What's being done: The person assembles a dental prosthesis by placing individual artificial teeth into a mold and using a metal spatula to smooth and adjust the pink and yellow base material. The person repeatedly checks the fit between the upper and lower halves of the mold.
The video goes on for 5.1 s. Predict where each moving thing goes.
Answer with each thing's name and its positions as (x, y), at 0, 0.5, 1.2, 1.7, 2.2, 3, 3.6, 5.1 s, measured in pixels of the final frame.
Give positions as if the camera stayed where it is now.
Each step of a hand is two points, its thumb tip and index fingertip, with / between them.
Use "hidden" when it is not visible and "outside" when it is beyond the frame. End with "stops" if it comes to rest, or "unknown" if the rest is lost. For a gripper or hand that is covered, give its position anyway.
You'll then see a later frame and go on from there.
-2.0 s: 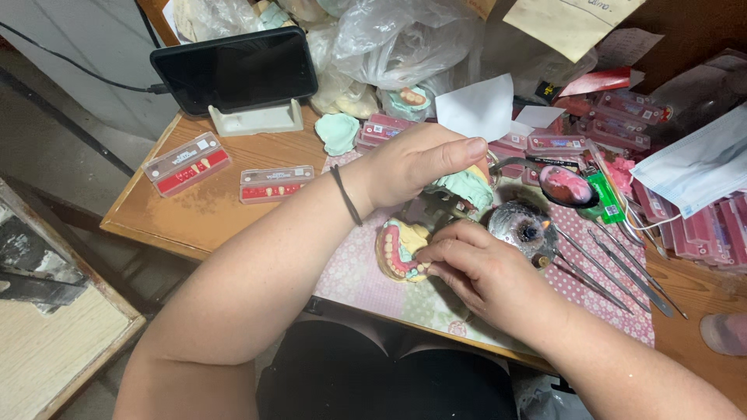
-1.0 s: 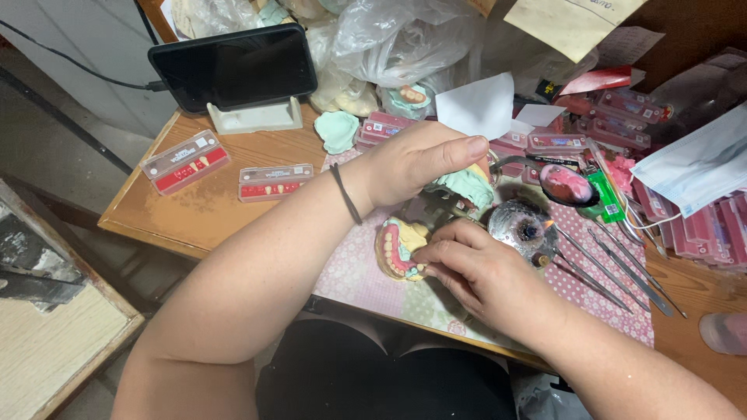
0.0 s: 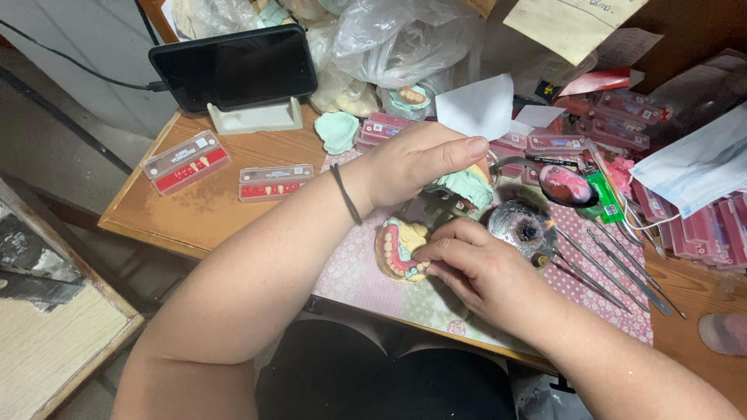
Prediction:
green upper dental mold on hinged articulator: (466, 186) (466, 185) (460, 182) (470, 184) (452, 184) stops
metal wax spatula: (592, 286) (592, 286) (592, 286) (652, 283) outside outside outside outside
small artificial tooth: (424, 266) (426, 263) (439, 258) stops
left hand: (483, 136)/(491, 185) (485, 137)/(491, 187) (478, 142)/(484, 185) (486, 143)/(490, 189) (446, 231)/(488, 185) (458, 220)/(480, 191) stops
right hand: (425, 265)/(418, 255) (424, 266)/(416, 252) (583, 265)/(588, 251) (613, 299)/(601, 298) (704, 259)/(689, 241) (670, 243)/(647, 233) (655, 261)/(637, 249) (667, 251)/(653, 239)

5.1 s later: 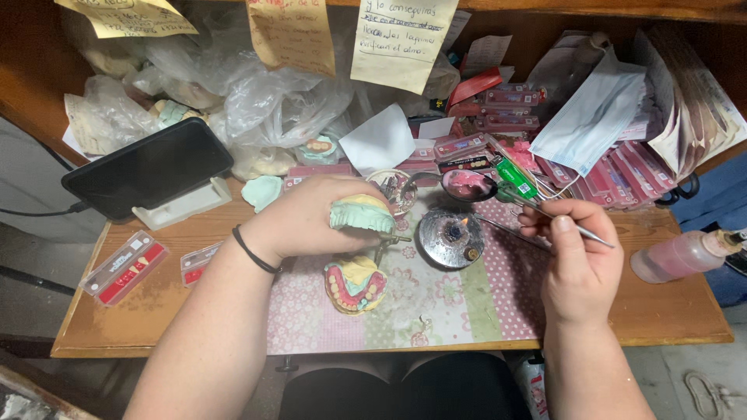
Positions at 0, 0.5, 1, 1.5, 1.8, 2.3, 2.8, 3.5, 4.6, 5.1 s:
green upper dental mold on hinged articulator: (362, 213) (361, 213) (361, 214) (362, 213) (363, 213) (363, 213) (362, 208) (347, 178) stops
metal wax spatula: (558, 220) (544, 215) (541, 216) (541, 218) (552, 217) (551, 212) (552, 206) (452, 295) (530, 248) (542, 211)
left hand: (376, 244)/(388, 216) (376, 243)/(388, 218) (376, 244)/(388, 217) (376, 243)/(388, 217) (377, 244)/(387, 216) (376, 242)/(386, 218) (381, 234)/(383, 212) (374, 200)/(368, 185) stops
right hand: (558, 216)/(548, 208) (548, 216)/(536, 208) (547, 220)/(537, 209) (540, 223)/(530, 210) (559, 216)/(547, 208) (563, 209)/(545, 204) (576, 205)/(551, 201) (482, 306)/(462, 298) (553, 255)/(531, 243) (567, 206)/(537, 201)

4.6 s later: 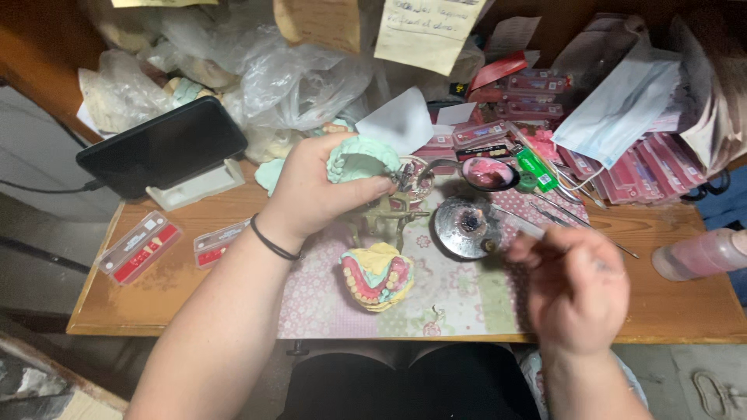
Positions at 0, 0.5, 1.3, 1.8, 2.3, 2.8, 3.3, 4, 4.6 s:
metal wax spatula: (551, 241) (564, 203) (535, 248) (467, 281) (466, 291) (466, 296) (466, 295) (516, 263) (585, 232)
left hand: (391, 184)/(383, 170) (392, 188)/(385, 171) (390, 186)/(385, 166) (388, 184)/(385, 165) (389, 184)/(384, 166) (388, 183)/(385, 165) (390, 183)/(385, 165) (389, 187)/(386, 167) (390, 194)/(396, 155)
right hand: (577, 250)/(553, 237) (593, 199)/(559, 193) (564, 245)/(529, 243) (497, 293)/(475, 278) (496, 303)/(470, 289) (496, 312)/(471, 295) (491, 309)/(466, 295) (540, 277)/(520, 262) (594, 228)/(572, 216)

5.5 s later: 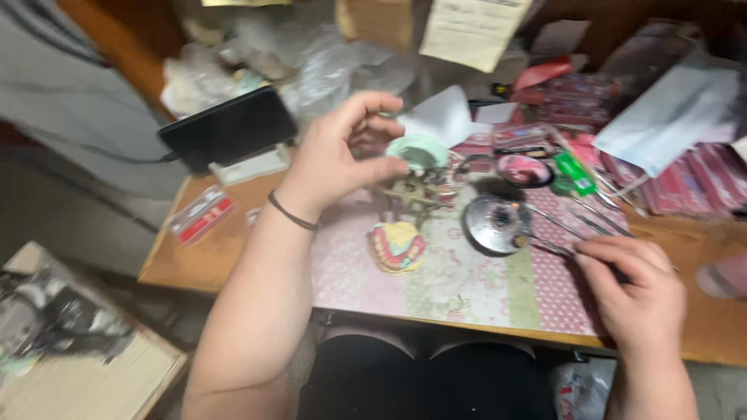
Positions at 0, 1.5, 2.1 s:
metal wax spatula: (572, 252) (526, 273) (526, 273)
clear case of artificial teeth with red insert: (252, 218) (270, 238) (260, 237)
left hand: (408, 171)/(398, 110) (264, 250)/(270, 249) (266, 249)/(265, 241)
right hand: (580, 252)/(581, 250) (315, 231)/(320, 225) (287, 237)/(284, 225)

